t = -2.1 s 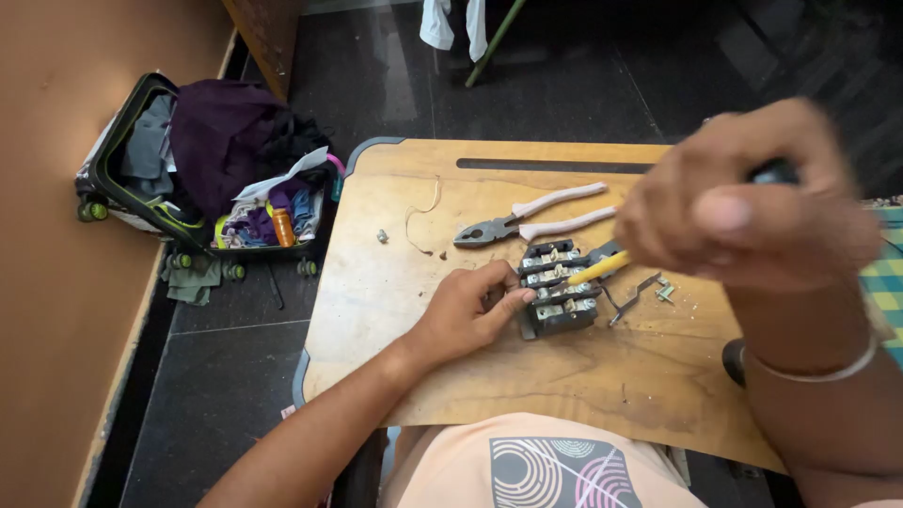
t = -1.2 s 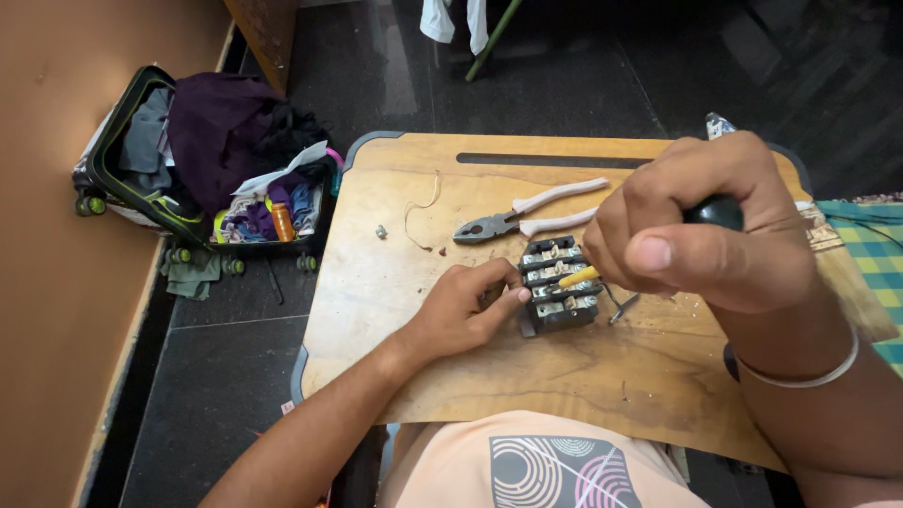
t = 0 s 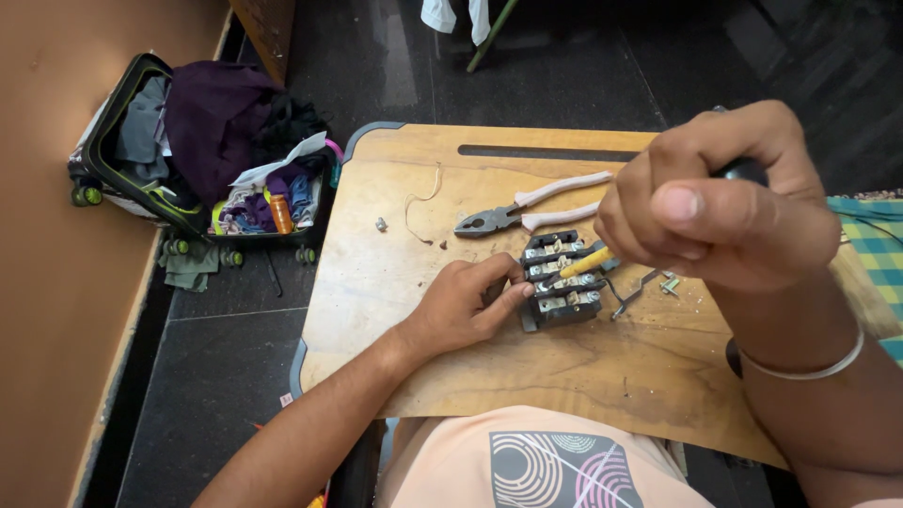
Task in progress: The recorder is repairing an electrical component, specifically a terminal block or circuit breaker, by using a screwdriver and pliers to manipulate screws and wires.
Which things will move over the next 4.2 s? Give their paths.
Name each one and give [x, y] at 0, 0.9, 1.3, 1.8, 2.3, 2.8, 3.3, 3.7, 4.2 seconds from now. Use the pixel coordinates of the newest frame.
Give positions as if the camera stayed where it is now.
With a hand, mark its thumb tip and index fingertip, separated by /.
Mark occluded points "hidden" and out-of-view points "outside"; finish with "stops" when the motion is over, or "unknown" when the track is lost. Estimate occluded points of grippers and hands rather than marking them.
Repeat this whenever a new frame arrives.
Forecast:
green-handled screwdriver with yellow shaft: [601, 255] [638, 234] [643, 228] [666, 209] [657, 212] [647, 215] stops
small silver screw: hidden [454, 253] [449, 246] [460, 240] [475, 246] [490, 252] [537, 284] stops
left hand: [528, 292]/[518, 285] [453, 263]/[469, 230] [435, 237]/[476, 208] [479, 240]/[467, 193] [504, 275]/[508, 246] [492, 261]/[489, 234] [517, 290]/[533, 278] [512, 286]/[535, 275] [527, 287]/[532, 276]
right hand: [683, 194]/[728, 241] [782, 166]/[803, 218] [768, 161]/[789, 210] [845, 128]/[850, 188] [796, 147]/[812, 205] [780, 155]/[788, 213] [771, 152]/[784, 207] stops

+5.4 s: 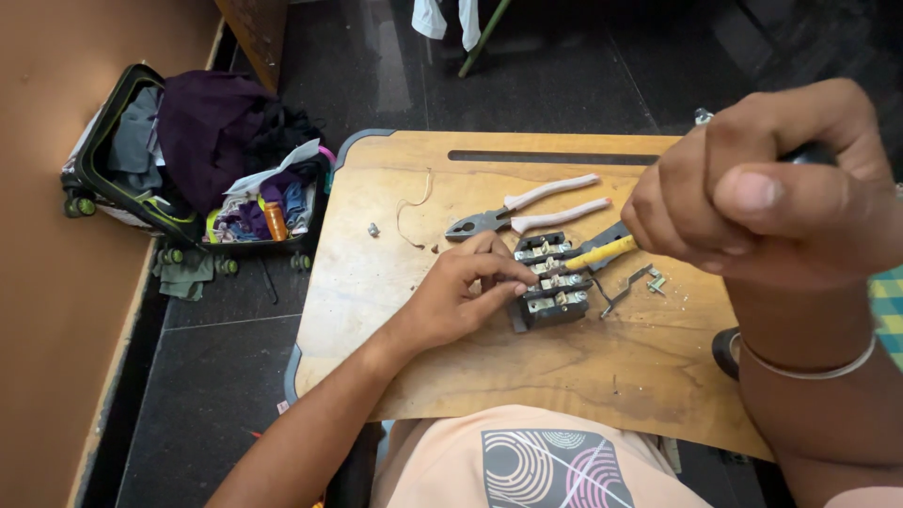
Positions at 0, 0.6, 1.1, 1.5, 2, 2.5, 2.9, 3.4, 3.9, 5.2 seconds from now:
green-handled screwdriver with yellow shaft: [628, 243] [606, 253] [599, 250] [588, 213] [610, 201] [591, 190] [580, 211] [578, 202] [576, 203] [571, 211]
left hand: [518, 290]/[534, 278] [522, 290]/[530, 278] [522, 288]/[532, 277] [521, 284]/[534, 273] [570, 275]/[567, 246] [565, 286]/[570, 226] [551, 248]/[569, 254] [551, 255]/[574, 236] [548, 253]/[575, 226] [548, 252]/[570, 239]
right hand: [747, 185]/[779, 227] [692, 204]/[750, 243] [678, 188]/[724, 233] [678, 142]/[616, 167] [545, 232]/[657, 156] [565, 176]/[620, 96] [590, 197]/[582, 105] [559, 205]/[584, 130] [558, 198]/[579, 119] [555, 227]/[521, 125]

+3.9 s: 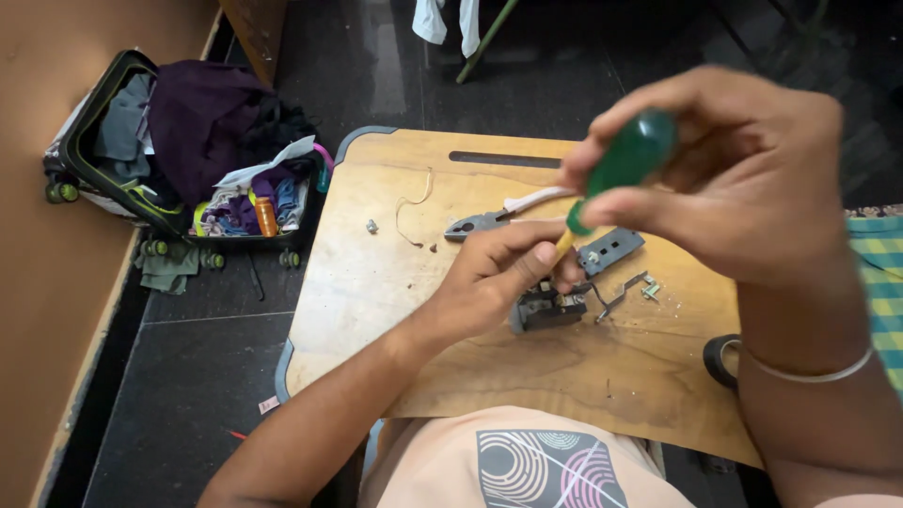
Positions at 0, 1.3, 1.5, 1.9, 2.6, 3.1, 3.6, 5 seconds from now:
green-handled screwdriver with yellow shaft: [588, 205] [585, 212] [599, 187] [583, 211] [575, 216] [591, 214] [546, 251] [731, 196]
small silver screw: [371, 226] [371, 226] [371, 226] [371, 226] [371, 226] [371, 226] [371, 226] [415, 238]
left hand: [553, 254]/[580, 229] [552, 253]/[573, 242] [557, 261]/[570, 217] [553, 248]/[574, 243] [557, 263]/[545, 234] [534, 348]/[516, 212] [538, 340]/[515, 234] [413, 245]/[415, 231]
right hand: [581, 197]/[601, 120] [588, 223]/[549, 123] [582, 196]/[638, 133] [578, 198]/[589, 119] [584, 215]/[599, 139] [653, 219]/[652, 217] [559, 145]/[570, 172] [885, 133]/[892, 181]

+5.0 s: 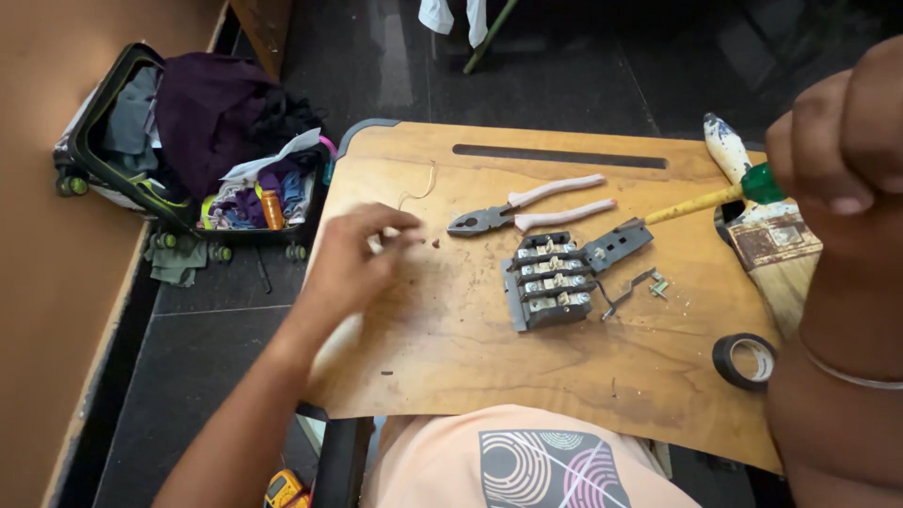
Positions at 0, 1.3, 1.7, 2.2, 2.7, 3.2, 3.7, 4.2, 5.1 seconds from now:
green-handled screwdriver with yellow shaft: [741, 190] [702, 206] [696, 209] [692, 211] [689, 213] [679, 217] [676, 232] [647, 237] [603, 209]
small silver screw: [418, 231] [552, 295] hidden hidden hidden hidden [546, 296] [540, 293] hidden
left hand: [416, 238]/[419, 224] [527, 314]/[540, 294] [509, 322]/[537, 290] [518, 317]/[532, 294] [520, 318]/[530, 299] [528, 318]/[531, 300] [531, 313]/[536, 297] [532, 307]/[534, 295] [572, 297]/[567, 249]
right hand: outside [871, 134]/[848, 174] [882, 106]/[834, 176] [864, 107]/[821, 180] [854, 108]/[814, 185] [835, 116]/[804, 193] [887, 85]/[858, 152] [833, 93]/[798, 176] [566, 211]/[597, 133]

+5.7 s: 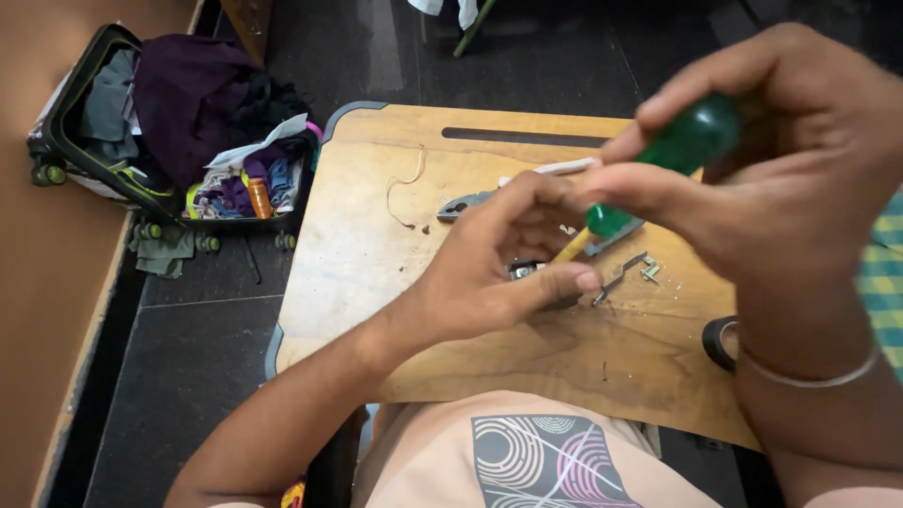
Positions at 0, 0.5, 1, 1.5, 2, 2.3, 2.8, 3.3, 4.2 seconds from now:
green-handled screwdriver with yellow shaft: [615, 212] [601, 210] [608, 187] [602, 194] [606, 190] [602, 190] [607, 200] [596, 197] [605, 190]
left hand: [586, 259]/[593, 214] [565, 247]/[586, 239] [577, 253]/[597, 220] [575, 248]/[597, 233] [575, 246]/[599, 217] [577, 248]/[582, 220] [576, 248]/[586, 215] [581, 259]/[571, 219] [566, 250]/[581, 220]
right hand: [593, 151]/[659, 107] [638, 183]/[645, 89] [590, 196]/[600, 120] [605, 194]/[626, 129] [605, 195]/[613, 110] [629, 225]/[624, 76] [592, 233]/[582, 112] [614, 256]/[615, 85] [589, 215]/[651, 120]

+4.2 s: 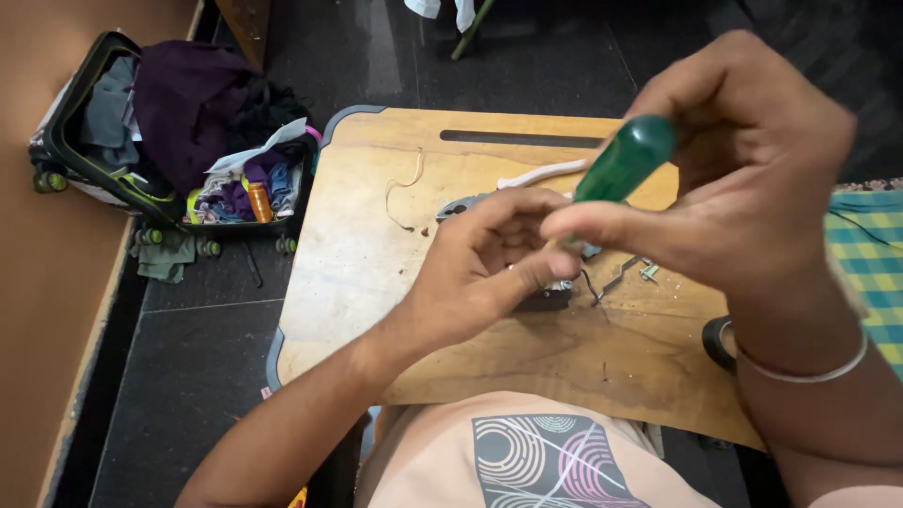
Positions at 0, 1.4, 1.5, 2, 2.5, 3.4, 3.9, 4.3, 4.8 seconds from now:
green-handled screwdriver with yellow shaft: [595, 192] [591, 213] [585, 192] [615, 202] [539, 250] [533, 269] [630, 188] [663, 159] [719, 244]
black terminal block: [546, 292] [546, 292] [546, 292] [546, 292] [546, 292] [546, 292] [546, 292] [546, 292] [535, 220]
left hand: [558, 253]/[573, 222] [557, 260]/[580, 235] [557, 253]/[582, 232] [577, 281]/[575, 212] [531, 322]/[520, 215] [530, 325]/[519, 225] [539, 330]/[516, 219] [529, 327]/[506, 218] [526, 322]/[518, 221]
right hand: [579, 218]/[639, 123] [599, 222]/[581, 168] [566, 206]/[590, 126] [658, 212]/[649, 198] [544, 114]/[564, 190] [551, 130]/[611, 234] unknown

